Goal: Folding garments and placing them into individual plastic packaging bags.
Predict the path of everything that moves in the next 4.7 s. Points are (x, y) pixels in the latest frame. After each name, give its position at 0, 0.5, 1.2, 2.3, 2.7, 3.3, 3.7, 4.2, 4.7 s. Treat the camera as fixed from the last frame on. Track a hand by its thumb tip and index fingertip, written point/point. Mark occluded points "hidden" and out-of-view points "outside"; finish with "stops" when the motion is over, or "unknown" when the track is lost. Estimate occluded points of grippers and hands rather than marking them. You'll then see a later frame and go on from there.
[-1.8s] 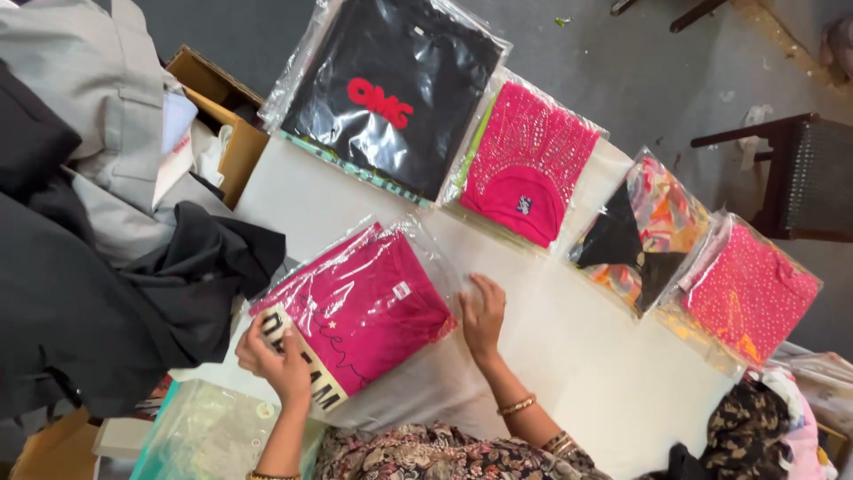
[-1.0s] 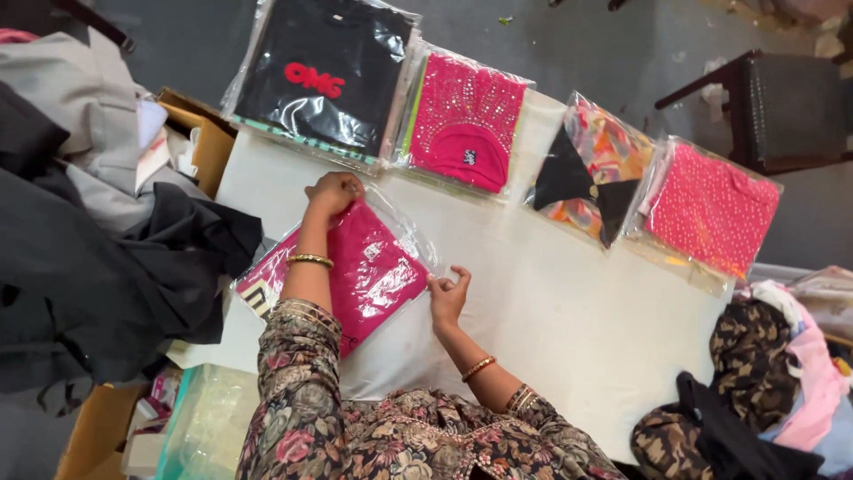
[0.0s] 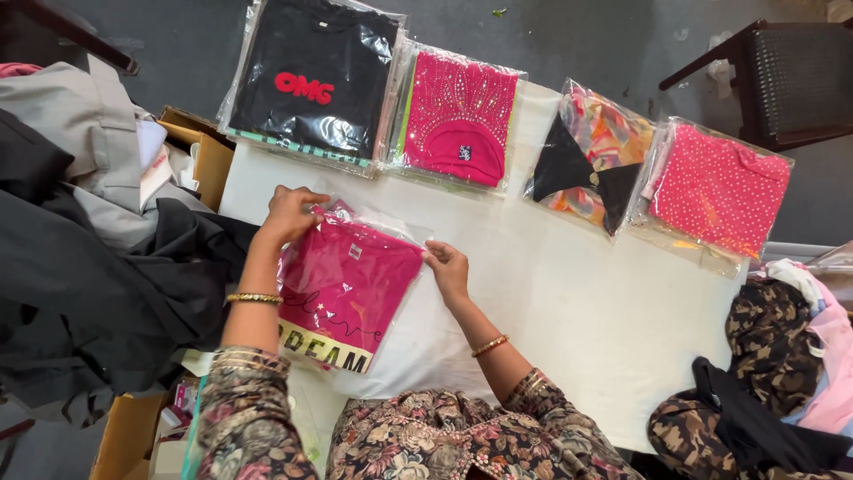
pink DREAM T-shirt packets in clear plastic: (344, 293) (334, 299) (336, 294) (341, 58) (337, 56) (327, 63) (331, 70) stops
left hand: (322, 213)/(326, 198) (318, 229)/(312, 218) (323, 243)/(311, 231) (286, 24)/(261, 2) (266, 65)/(240, 33) (271, 122)/(220, 96) (249, 117)/(234, 117) (246, 99)/(255, 125) (250, 97)/(233, 95)
right hand: (422, 252)/(426, 242) (410, 281)/(416, 283) (412, 281)/(420, 276) (397, 52)/(416, 38) (394, 88)/(430, 64) (363, 178)/(383, 135) (369, 175)/(376, 147) (381, 157)/(376, 147) (384, 159)/(382, 150)

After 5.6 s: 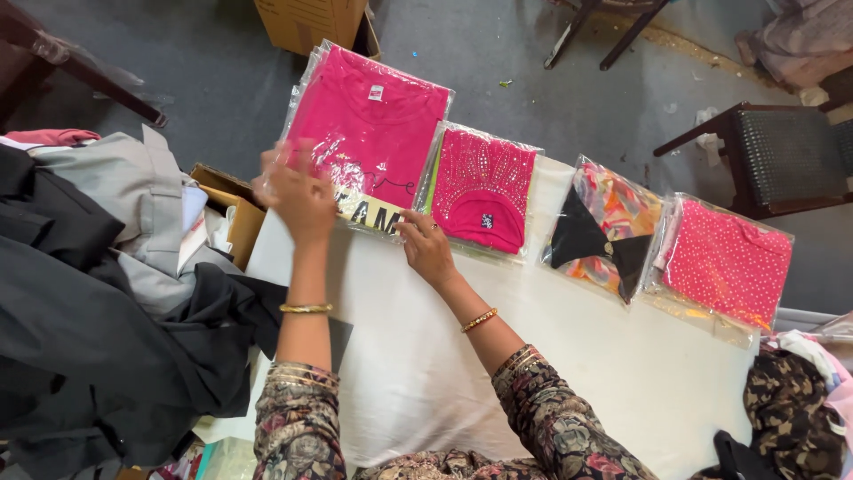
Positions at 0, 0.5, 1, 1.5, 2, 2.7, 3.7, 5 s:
pink DREAM T-shirt packets in clear plastic: (364, 140) (502, 355) stops
black long-sleeved top: (736, 457) (736, 457) (736, 457) (739, 437) (775, 468) (518, 373) (481, 376) (446, 365)
left hand: (320, 170)/(296, 138) (378, 243)/(352, 212) (456, 386)/(446, 350) (545, 445)/(552, 407) (578, 472)/(576, 434) (436, 381)/(428, 380) (441, 378)/(435, 362) (510, 449)/(517, 423)
right hand: (404, 236)/(397, 226) (472, 330)/(477, 300) (607, 413)/(618, 397) (746, 470)/(774, 466) outside (611, 462)/(625, 436) (638, 452)/(644, 445) (517, 367)/(495, 348)

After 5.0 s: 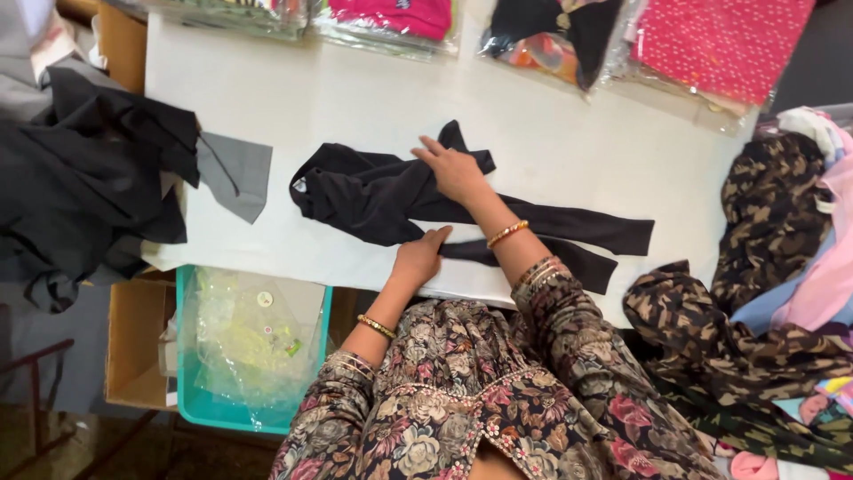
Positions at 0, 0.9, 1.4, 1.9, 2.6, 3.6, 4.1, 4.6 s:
black long-sleeved top: (400, 197) (414, 185) (425, 156) (510, 75) (495, 162) (457, 204) (467, 212) (444, 201)
left hand: (439, 254)/(446, 230) (333, 184)/(328, 178) (315, 127)/(324, 111) (299, 142)/(316, 111) (350, 219)/(366, 214) (341, 256)/(340, 259) (410, 180)/(417, 149) (343, 128)/(352, 133)
right hand: (440, 170)/(414, 151) (527, 184)/(536, 177) (544, 148)/(555, 143) (623, 156)/(619, 152) (551, 245)/(550, 241) (519, 287)/(519, 267) (531, 193)/(538, 178) (518, 159)/(527, 138)

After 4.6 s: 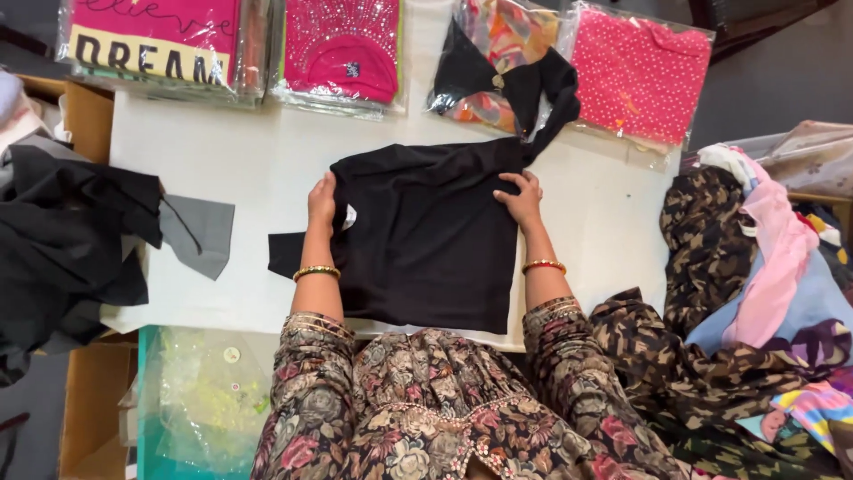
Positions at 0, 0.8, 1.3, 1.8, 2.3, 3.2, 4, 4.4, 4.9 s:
black long-sleeved top: (426, 237) (436, 207) (438, 202) (438, 202) (438, 202) (421, 209) (426, 200) (427, 205) (424, 226)
left hand: (331, 172)/(339, 176) (349, 146)/(335, 133) (374, 218)/(354, 191) (366, 215)/(347, 185) (374, 264)/(358, 235) (371, 333)/(364, 335) (339, 269)/(350, 257) (337, 227)/(328, 210) (318, 280)/(327, 263)
right hand: (496, 195)/(503, 176) (513, 169)/(527, 146) (492, 221)/(514, 197) (511, 216)/(533, 191) (488, 265)/(503, 235) (397, 349)/(385, 296) (488, 278)/(484, 254) (499, 259)/(523, 232) (503, 304)/(512, 279)

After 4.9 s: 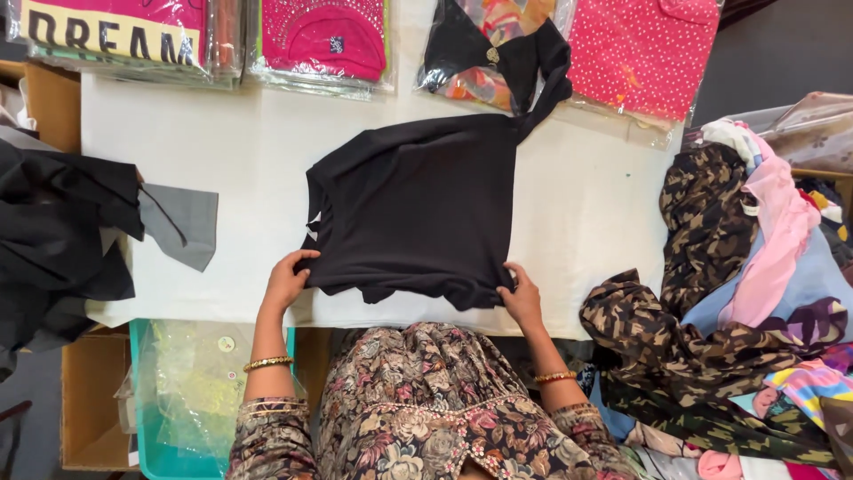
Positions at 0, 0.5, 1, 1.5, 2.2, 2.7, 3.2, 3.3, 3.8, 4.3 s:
black long-sleeved top: (416, 213) (421, 199) (418, 189) (413, 201) (415, 201) (421, 176) (425, 201) (427, 201) (422, 204) (424, 213)
left hand: (309, 272)/(317, 254) (367, 134)/(355, 115) (329, 111)/(317, 112) (381, 179)/(375, 143) (324, 147)/(312, 132) (312, 90)/(316, 69) (351, 179)/(362, 169) (358, 187)/(367, 176) (425, 240)/(447, 238) (370, 211)/(382, 198)
right hand: (498, 288)/(507, 263) (497, 143)/(510, 121) (513, 53)/(531, 22) (461, 164)/(470, 128) (509, 150)/(514, 146) (541, 116)/(545, 94) (523, 178)/(525, 162) (519, 183)/(527, 164) (440, 173)/(452, 139) (487, 216)/(482, 216)

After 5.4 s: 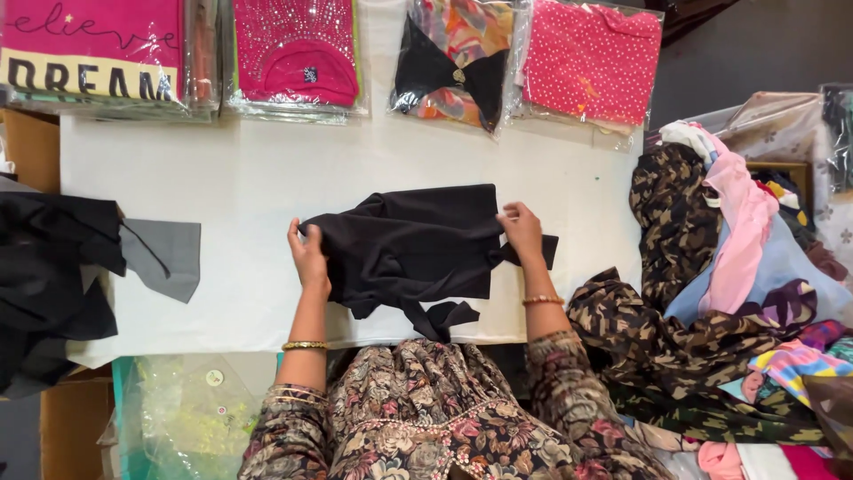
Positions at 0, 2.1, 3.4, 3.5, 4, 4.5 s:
black long-sleeved top: (411, 248) (433, 7) (418, 178) (418, 178) (417, 199) (416, 200)
left hand: (316, 231)/(299, 218) outside (350, 226)/(358, 216) (338, 223)/(349, 214) (320, 229)/(324, 217) (328, 255)/(338, 230)
right hand: (499, 215)/(507, 207) (667, 33)/outside (495, 211)/(495, 210) (501, 209)/(501, 210) (513, 212)/(512, 214) (514, 209)/(514, 212)

